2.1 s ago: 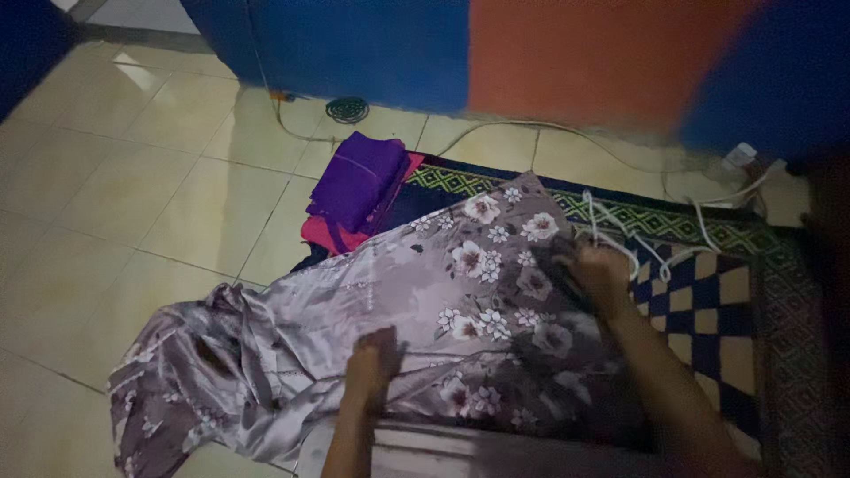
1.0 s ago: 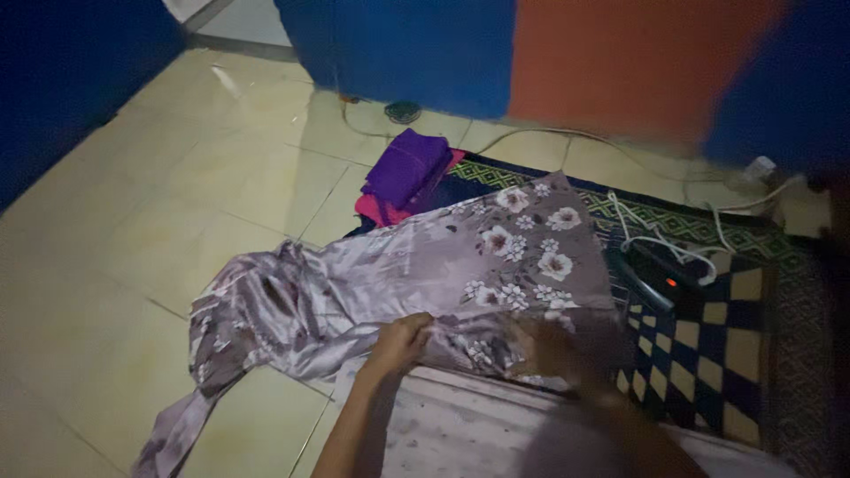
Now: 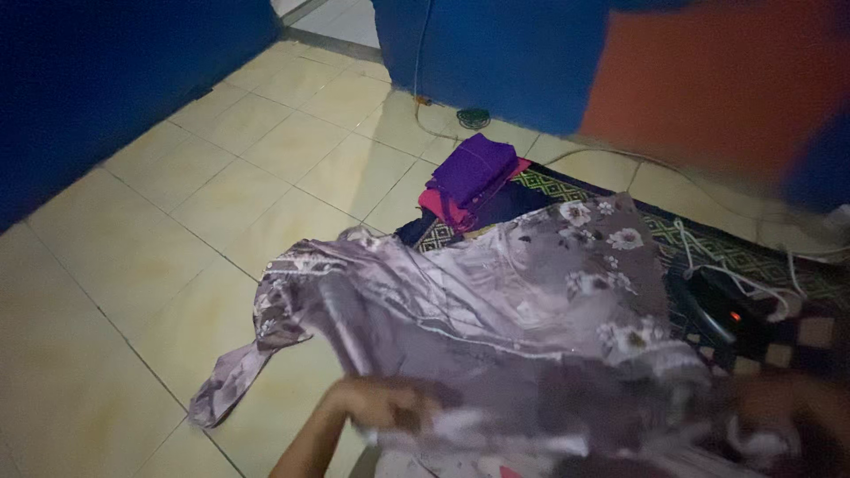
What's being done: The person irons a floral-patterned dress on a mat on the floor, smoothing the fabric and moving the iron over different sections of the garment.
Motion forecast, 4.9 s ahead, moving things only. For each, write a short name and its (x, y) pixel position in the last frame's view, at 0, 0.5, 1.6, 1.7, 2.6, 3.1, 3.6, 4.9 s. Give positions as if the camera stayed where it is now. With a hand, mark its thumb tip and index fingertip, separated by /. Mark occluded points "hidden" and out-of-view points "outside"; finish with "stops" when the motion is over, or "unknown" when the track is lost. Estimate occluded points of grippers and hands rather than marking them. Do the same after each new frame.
mauve floral satin dress: (465, 332) (468, 331) (450, 277) (449, 269) (463, 317) (465, 323) (460, 318) (460, 318)
black electric iron with white cord: (721, 312) (721, 312) (721, 312) (721, 312) (721, 312) (723, 306) (702, 281) (546, 305)
left hand: (403, 435)/(444, 409) (406, 319)/(404, 302) (347, 226)/(345, 223) (339, 209)/(341, 210) (363, 310)/(337, 296) (334, 300)/(311, 284) (384, 292)/(367, 272) (408, 324)/(402, 297)
right hand: (731, 414)/(720, 402) (563, 346)/(556, 332) (568, 184)/(580, 168) (572, 164)/(585, 147) (554, 349)/(549, 334) (709, 288)/(719, 268) (710, 275)/(720, 255) (524, 299)/(536, 285)

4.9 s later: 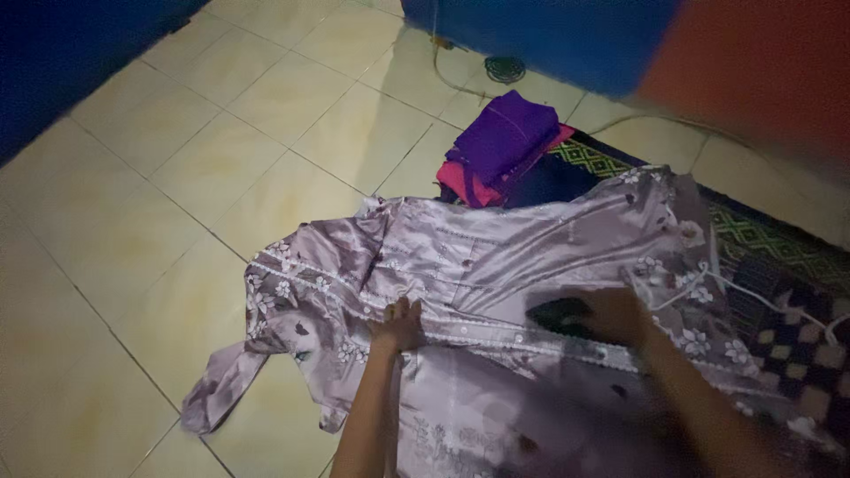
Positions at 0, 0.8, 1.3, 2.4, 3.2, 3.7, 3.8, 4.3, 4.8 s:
mauve floral satin dress: (481, 332) (475, 320) (479, 314) (479, 325) stops
black electric iron with white cord: (582, 319) (553, 319) (553, 319) (561, 324) (538, 286) (563, 297) (542, 289) (509, 283) (539, 284)
left hand: (423, 335)/(416, 301) (427, 225)/(432, 201) (420, 185)/(419, 176) (435, 329)/(438, 314) (437, 310)/(429, 258) (422, 317)/(412, 248) stops
right hand: (564, 322)/(577, 303) (546, 238)/(541, 216) (563, 163)/(560, 156) (541, 330)/(549, 304) (508, 281)/(523, 261) (532, 285)/(541, 266) (510, 275)/(519, 264) (482, 275)/(498, 263) (514, 271)/(525, 250)

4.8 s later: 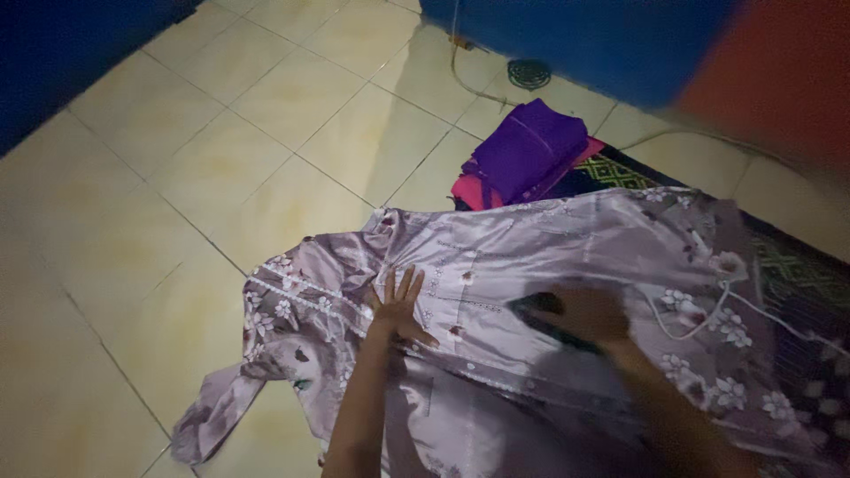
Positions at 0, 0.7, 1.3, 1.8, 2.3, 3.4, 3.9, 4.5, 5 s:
black electric iron with white cord: (560, 319) (561, 325) (451, 289) (570, 353) (437, 310) (454, 301) (534, 310) (476, 294) (548, 329)
left hand: (432, 351)/(420, 272) (400, 340)/(385, 267) (398, 337)/(384, 264) (391, 338)/(377, 268) (378, 340)/(372, 265) (377, 339)/(361, 267) (373, 340)/(359, 268) stops
right hand: (536, 314)/(549, 288) (530, 321)/(550, 304) (420, 292)/(437, 273) (550, 362)/(557, 332) (408, 321)/(421, 298) (423, 301)/(441, 281) (512, 305)/(527, 291) (447, 293)/(462, 275) (529, 330)/(545, 313)

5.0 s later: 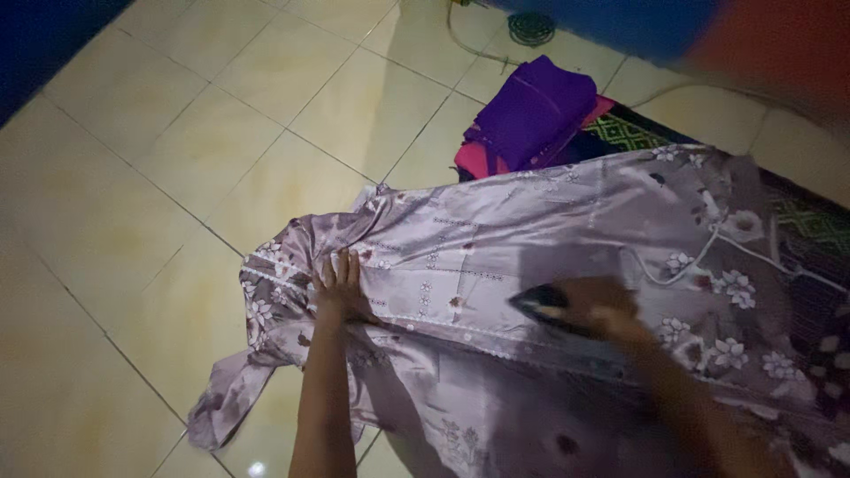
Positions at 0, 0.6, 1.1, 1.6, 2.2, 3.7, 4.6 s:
mauve floral satin dress: (489, 325) (489, 325) (489, 325) (489, 325) (489, 325) (494, 341) (517, 351)
black electric iron with white cord: (563, 308) (558, 318) (649, 329) (594, 324) (537, 286) outside outside
left hand: (383, 325)/(352, 251) (393, 283)/(398, 250) (423, 288)/(407, 262) (439, 300)/(431, 270) (444, 296)/(437, 268) (435, 348)/(432, 339) (488, 363)/(479, 350)
right hand: (543, 310)/(559, 290) (534, 318)/(539, 298) (634, 335)/(655, 300) (569, 324)/(591, 316) (510, 286)/(525, 265) (739, 440)/(733, 396) outside/(799, 472)

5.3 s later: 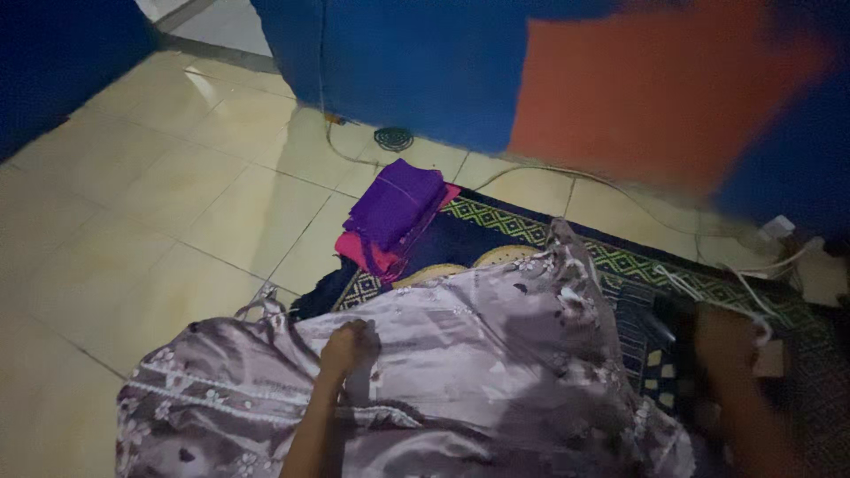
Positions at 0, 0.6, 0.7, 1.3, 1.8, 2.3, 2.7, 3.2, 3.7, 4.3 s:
mauve floral satin dress: (418, 392) (402, 363) (400, 366) (424, 353) (425, 392) (422, 405) (425, 398) (425, 384) stops
black electric iron with white cord: (697, 332) (697, 332) (697, 332) (697, 332) (697, 332) (697, 332) (719, 346) (705, 333) (481, 358) (424, 367)
left hand: (370, 341)/(367, 331) (357, 299)/(353, 287) (356, 299)/(353, 285) (391, 243)/(391, 225) (380, 367)/(376, 356) (377, 442)/(377, 431) (368, 398)/(369, 395) (314, 362)/(309, 360) (293, 380)/(279, 362) (285, 378)/(269, 357)
right hand: (704, 323)/(710, 321) (570, 241)/(579, 240) (556, 254)/(579, 237) (651, 206)/(663, 193) (583, 444)/(568, 405) outside/(610, 445) (710, 354)/(730, 330) (652, 328)/(673, 313) (459, 354)/(465, 340) (391, 368)/(396, 337)

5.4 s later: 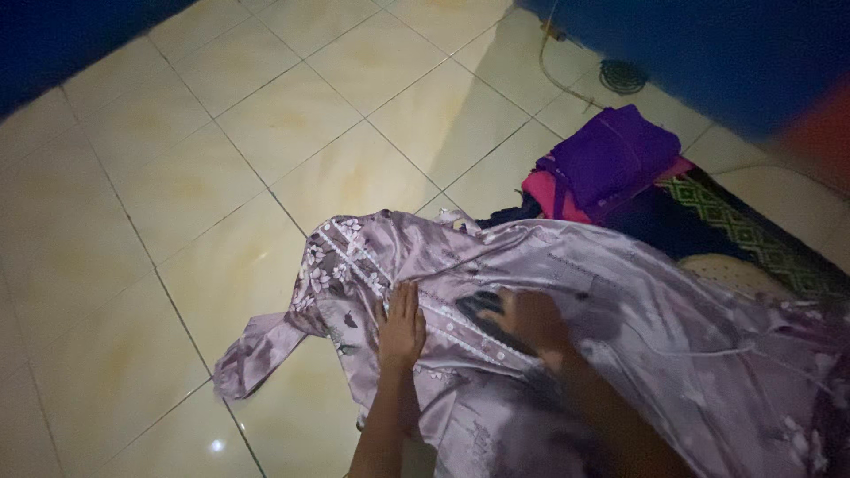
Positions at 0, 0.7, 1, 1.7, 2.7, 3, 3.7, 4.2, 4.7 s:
black electric iron with white cord: (505, 320) (544, 338) (483, 296) (604, 350) (632, 390) (574, 339) (693, 421) (667, 380) (742, 458)
left hand: (418, 313)/(411, 283) (419, 311)/(404, 283) (418, 314)/(407, 285) (419, 315)/(411, 286) (482, 305)/(475, 287) (512, 348)/(495, 314) (523, 350)/(511, 316) (533, 344)/(532, 338) (551, 385)/(556, 376)
right hand: (479, 316)/(503, 302) (534, 329)/(544, 312) (457, 293)/(483, 280) (598, 339)/(619, 326) (636, 387)/(651, 372) (560, 337)/(586, 328) (695, 417)/(722, 412) (672, 373)/(692, 370) (745, 452)/(770, 435)

